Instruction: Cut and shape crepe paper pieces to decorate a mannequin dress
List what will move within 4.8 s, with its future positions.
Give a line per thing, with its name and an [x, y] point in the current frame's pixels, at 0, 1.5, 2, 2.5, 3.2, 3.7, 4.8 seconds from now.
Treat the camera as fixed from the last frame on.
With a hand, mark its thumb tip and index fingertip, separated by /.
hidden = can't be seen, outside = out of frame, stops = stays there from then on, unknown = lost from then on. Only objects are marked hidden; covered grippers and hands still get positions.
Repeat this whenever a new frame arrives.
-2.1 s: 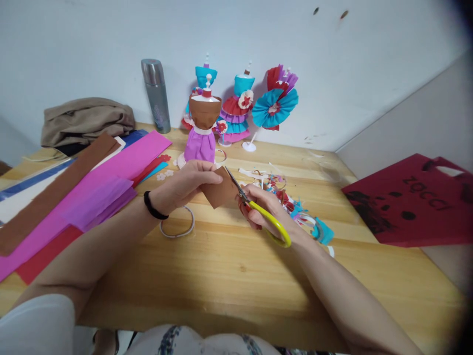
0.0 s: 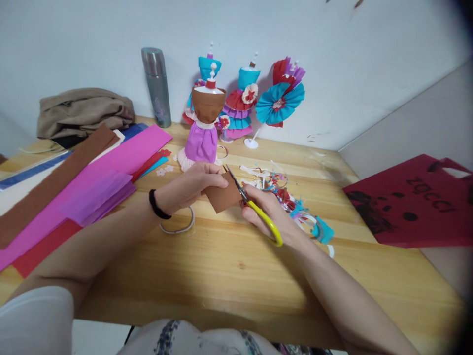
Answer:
small brown crepe paper piece: [223, 194] [223, 169] [225, 171] [225, 173] [228, 178] [235, 186] [226, 182]
scissors with red and yellow handles: [251, 206] [236, 218] [231, 220] [236, 224] [236, 224] [236, 224] [231, 220]
left hand: [233, 186]/[226, 189] [228, 163]/[208, 168] [231, 163]/[214, 171] [225, 168]/[221, 172] [232, 173]/[227, 176] [239, 181]/[230, 183] [232, 174]/[225, 178]
right hand: [235, 211]/[245, 210] [231, 222]/[237, 209] [236, 232]/[227, 209] [232, 202]/[227, 204] [248, 181]/[242, 181] [236, 186]/[243, 189] [237, 224]/[223, 209]

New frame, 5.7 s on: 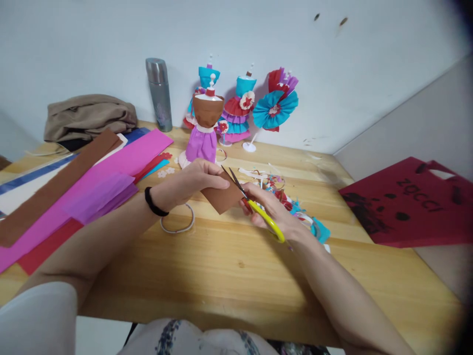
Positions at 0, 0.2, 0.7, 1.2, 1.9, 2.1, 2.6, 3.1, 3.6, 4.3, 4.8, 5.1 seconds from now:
small brown crepe paper piece: [224, 195] [223, 198] [223, 198] [222, 197] [224, 186] [226, 189] [230, 201] [233, 201] [239, 193] [237, 189] [230, 184] [237, 177]
scissors with red and yellow handles: [253, 205] [250, 206] [251, 206] [252, 206] [237, 223] stops
left hand: [231, 186]/[231, 191] [230, 188]/[227, 193] [230, 189]/[228, 195] [230, 189]/[225, 195] [230, 180]/[226, 185] [231, 181]/[228, 187] [238, 195]/[225, 201] [235, 205]/[234, 206] [241, 203]/[232, 205] [242, 195]/[230, 200] [228, 188]/[221, 193] [236, 185]/[228, 188]
right hand: [250, 219]/[237, 203] [248, 220]/[237, 207] [241, 217]/[233, 205] [236, 214]/[233, 205] [238, 225]/[231, 218] [237, 201]/[238, 202] [231, 201]/[242, 201] [235, 198]/[244, 200] [238, 193]/[241, 194] [241, 185]/[243, 189] [231, 176]/[234, 178] [239, 172]/[243, 177]

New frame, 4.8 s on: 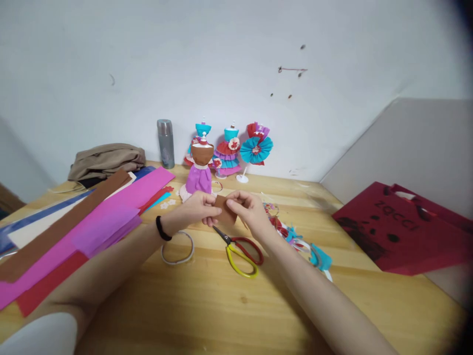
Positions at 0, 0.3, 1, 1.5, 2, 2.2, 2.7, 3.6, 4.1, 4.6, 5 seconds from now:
small brown crepe paper piece: [225, 210] [230, 204] [230, 211] [230, 210] [229, 207] [232, 201] [235, 196] [232, 191] stops
left hand: [223, 214]/[218, 219] [229, 211]/[224, 215] [227, 211]/[227, 211] [230, 203]/[227, 202] [227, 201]/[227, 202] [228, 198]/[228, 197] [231, 198]/[229, 194] [229, 199]/[225, 196] stops
right hand: [224, 202]/[228, 205] [231, 199]/[235, 204] [233, 203]/[238, 204] [235, 203]/[238, 202] [237, 201]/[238, 201] [239, 199]/[239, 199] [240, 200]/[244, 198] [238, 199]/[243, 200] [238, 200]/[243, 202] [237, 200]/[243, 199] [237, 200]/[240, 198]

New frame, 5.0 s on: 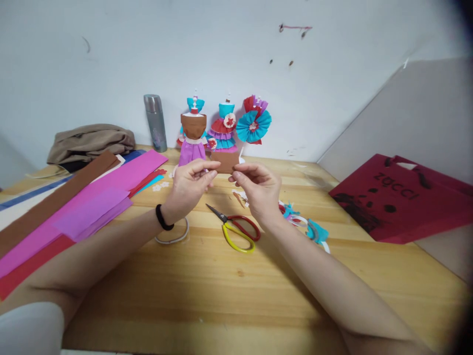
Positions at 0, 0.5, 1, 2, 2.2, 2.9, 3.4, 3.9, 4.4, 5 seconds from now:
small brown crepe paper piece: [225, 163] [223, 164] [224, 164] [224, 167] [225, 166] [220, 173] [219, 177] [221, 185] [220, 183] [218, 182]
left hand: [219, 172]/[222, 167] [215, 171]/[219, 170] [221, 168]/[216, 169] [220, 170]/[217, 166] [221, 170]/[217, 164] [217, 166]/[218, 173] [221, 171]/[219, 180] [223, 176]/[222, 186] [222, 175]/[220, 183] [220, 175]/[215, 183]
right hand: [232, 172]/[234, 170] [233, 173]/[229, 173] [231, 172]/[234, 171] [231, 175]/[232, 170] [231, 174]/[232, 169] [227, 177]/[231, 175] [223, 179]/[228, 172] [222, 179]/[224, 179] [224, 178]/[228, 174] [228, 177]/[231, 178]

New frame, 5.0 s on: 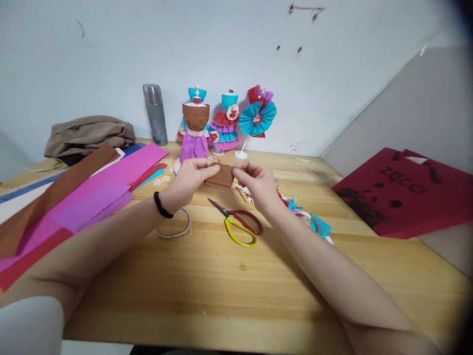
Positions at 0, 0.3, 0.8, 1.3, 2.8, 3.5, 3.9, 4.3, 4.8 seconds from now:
small brown crepe paper piece: [221, 176] [222, 174] [226, 167] [227, 159] [226, 159] [227, 156] [226, 157] [227, 158] [226, 161]
left hand: [223, 168]/[218, 176] [221, 166]/[218, 168] [221, 167]/[224, 164] [225, 163]/[219, 165] [222, 167]/[215, 168] [222, 165]/[223, 160] [217, 163]/[224, 164] [222, 164]/[218, 163] [223, 165]/[220, 160]
right hand: [232, 170]/[234, 171] [233, 170]/[235, 172] [232, 167]/[237, 168] [233, 167]/[238, 166] [233, 168]/[235, 164] stops

